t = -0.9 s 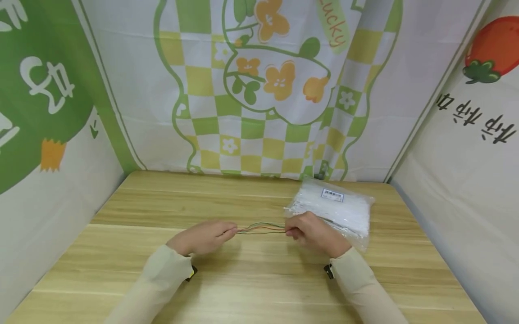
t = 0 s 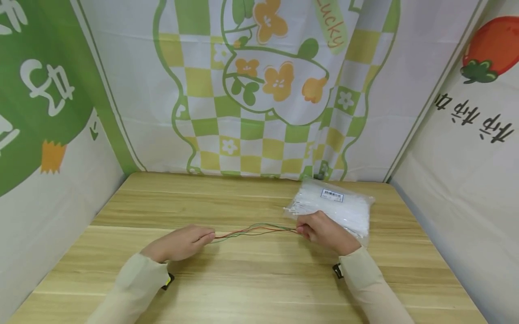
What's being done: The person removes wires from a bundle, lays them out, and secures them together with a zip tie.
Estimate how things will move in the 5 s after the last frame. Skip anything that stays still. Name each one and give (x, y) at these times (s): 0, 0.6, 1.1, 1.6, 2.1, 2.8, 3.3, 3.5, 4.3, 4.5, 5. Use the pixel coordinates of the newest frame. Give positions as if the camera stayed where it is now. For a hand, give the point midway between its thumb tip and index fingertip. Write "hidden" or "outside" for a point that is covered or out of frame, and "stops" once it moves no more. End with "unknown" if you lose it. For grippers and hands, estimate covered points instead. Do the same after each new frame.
small bundle of colored wires: hidden hidden hidden (182, 240) (180, 226) hidden hidden hidden hidden hidden hidden
left hand: (205, 239) (199, 239) (195, 247) (191, 244) (194, 223) (186, 233) (177, 235) (178, 232) (193, 231) (193, 230) (191, 226)
right hand: (292, 229) (297, 227) (299, 224) (301, 225) (298, 230) (300, 225) (302, 225) (303, 224) (294, 229) (294, 229) (297, 226)

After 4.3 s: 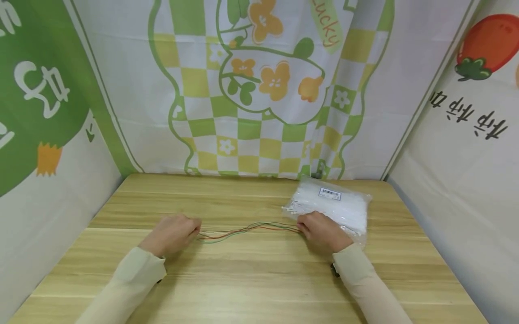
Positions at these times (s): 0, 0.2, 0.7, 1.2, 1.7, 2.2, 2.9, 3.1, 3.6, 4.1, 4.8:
left hand: (191, 231) (191, 231) (189, 227) (207, 226) (232, 229) (246, 231) (250, 235) (254, 235) (254, 231) (255, 230) (247, 224)
right hand: (292, 228) (292, 228) (295, 225) (289, 224) (270, 228) (257, 231) (251, 231) (255, 231) (265, 225) (266, 225) (281, 218)

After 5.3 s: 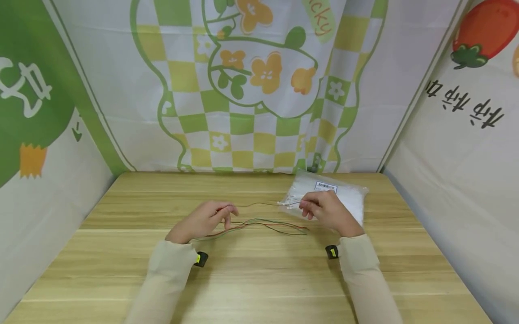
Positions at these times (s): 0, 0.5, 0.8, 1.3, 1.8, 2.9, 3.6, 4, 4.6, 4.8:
brown wire: (266, 204) (263, 204) (263, 208) (260, 219) (254, 215) (252, 223) (251, 228) (250, 232) stops
left hand: (229, 213) (220, 215) (221, 216) (204, 223) (195, 216) (187, 227) (196, 233) (197, 228) (200, 231) (207, 231)
right hand: (292, 206) (293, 207) (292, 208) (295, 216) (294, 219) (296, 221) (290, 225) (288, 226) (288, 223) (281, 224)

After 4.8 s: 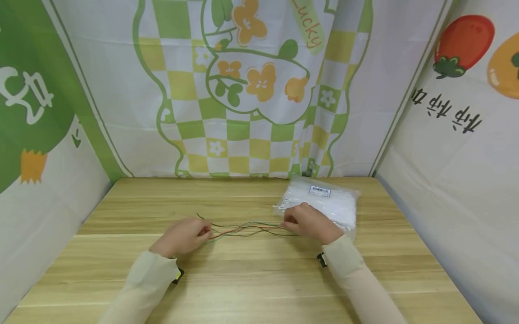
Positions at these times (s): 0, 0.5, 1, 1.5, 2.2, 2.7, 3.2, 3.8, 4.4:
left hand: (204, 234) (220, 232) (237, 231) (239, 237) (247, 236) (247, 233) (241, 231) (238, 227) (234, 222)
right hand: (277, 226) (261, 229) (244, 230) (238, 230) (247, 230) (250, 227) (260, 224) (264, 221) (269, 221)

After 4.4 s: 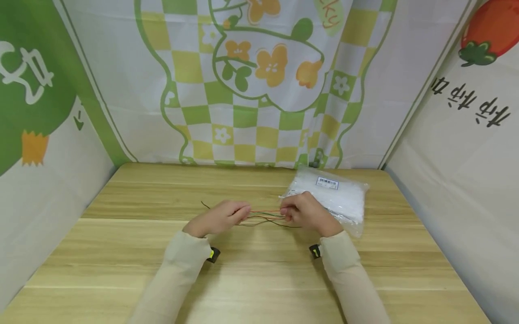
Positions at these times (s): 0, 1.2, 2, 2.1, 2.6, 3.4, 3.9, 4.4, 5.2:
red-orange wire: (265, 212) (258, 205) (253, 206) (254, 206) (252, 210) (251, 220) stops
left hand: (239, 213) (210, 211) (199, 212) (199, 212) (201, 216) (197, 212) (215, 211) (234, 218) (256, 228)
right hand: (275, 213) (290, 207) (290, 207) (290, 207) (286, 210) (285, 214) (286, 210) (269, 214) (246, 221)

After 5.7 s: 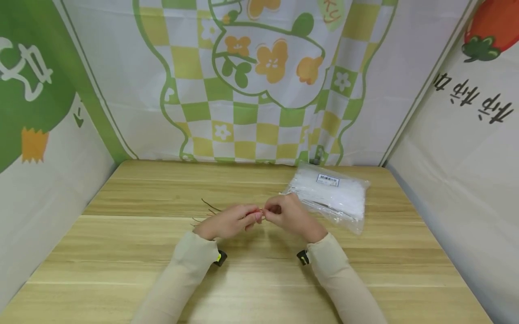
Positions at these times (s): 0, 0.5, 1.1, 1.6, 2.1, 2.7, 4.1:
orange wire: (263, 212) (262, 206) (261, 204) (262, 201) (263, 200) (261, 197) (255, 201)
left hand: (253, 219) (250, 219) (252, 213) (235, 207) (230, 204) (224, 201) (211, 207)
right hand: (258, 211) (259, 207) (254, 206) (272, 206) (280, 203) stops

